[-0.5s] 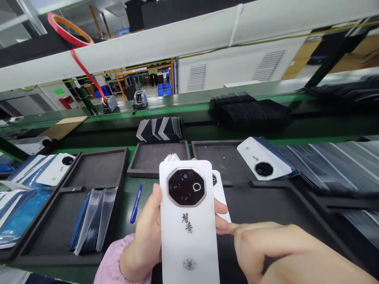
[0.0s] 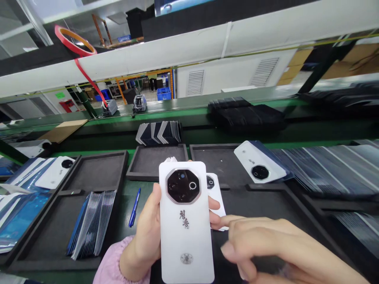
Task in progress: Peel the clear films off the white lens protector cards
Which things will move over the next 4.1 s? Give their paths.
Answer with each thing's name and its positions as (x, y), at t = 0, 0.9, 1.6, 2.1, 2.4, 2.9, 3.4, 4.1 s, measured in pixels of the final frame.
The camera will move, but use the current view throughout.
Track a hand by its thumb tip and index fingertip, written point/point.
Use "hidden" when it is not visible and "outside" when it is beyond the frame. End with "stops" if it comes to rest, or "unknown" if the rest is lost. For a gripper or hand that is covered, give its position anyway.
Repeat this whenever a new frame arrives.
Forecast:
white phone back cover with black camera lens: (185, 221) (177, 189) (185, 246) (181, 233) (181, 232) (185, 231) (190, 227) (200, 210)
small round clear film: hidden hidden (278, 189) (281, 194) (280, 195) (288, 195) (278, 202) (223, 186)
left hand: (159, 182)/(213, 203) (154, 163)/(190, 167) (145, 182)/(171, 153) (144, 181)/(169, 155) (142, 182)/(169, 156) (147, 177)/(172, 154) (163, 176)/(181, 154) (200, 169)/(210, 164)

